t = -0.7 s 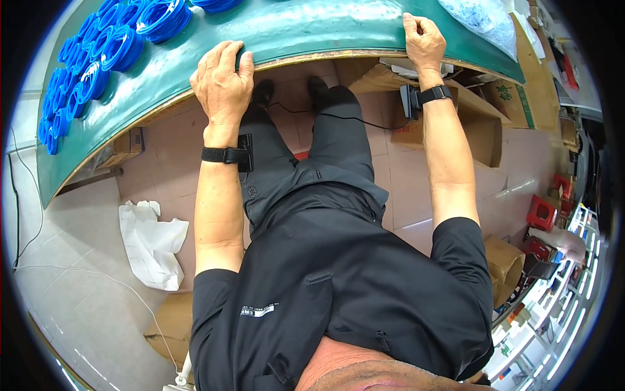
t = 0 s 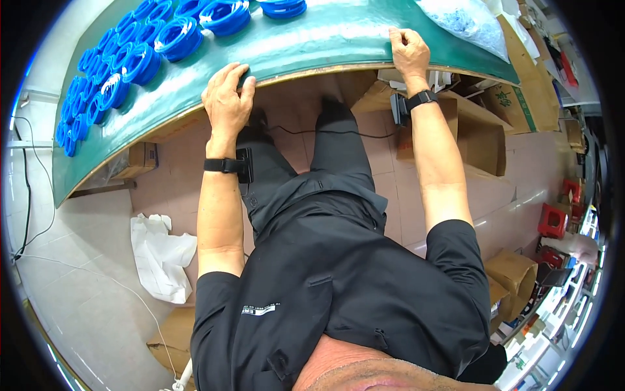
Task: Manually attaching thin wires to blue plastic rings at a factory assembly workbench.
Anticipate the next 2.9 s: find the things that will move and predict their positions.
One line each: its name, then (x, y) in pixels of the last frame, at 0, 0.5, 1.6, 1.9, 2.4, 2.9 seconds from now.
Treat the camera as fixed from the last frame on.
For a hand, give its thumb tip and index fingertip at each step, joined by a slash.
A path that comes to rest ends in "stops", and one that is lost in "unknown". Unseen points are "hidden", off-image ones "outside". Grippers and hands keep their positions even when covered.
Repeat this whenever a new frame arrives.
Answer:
left hand: (251, 80)/(245, 69) (249, 89)/(242, 75) (240, 123)/(238, 122) (242, 156)/(238, 151) (284, 110)/(286, 95) (277, 100)/(278, 83)

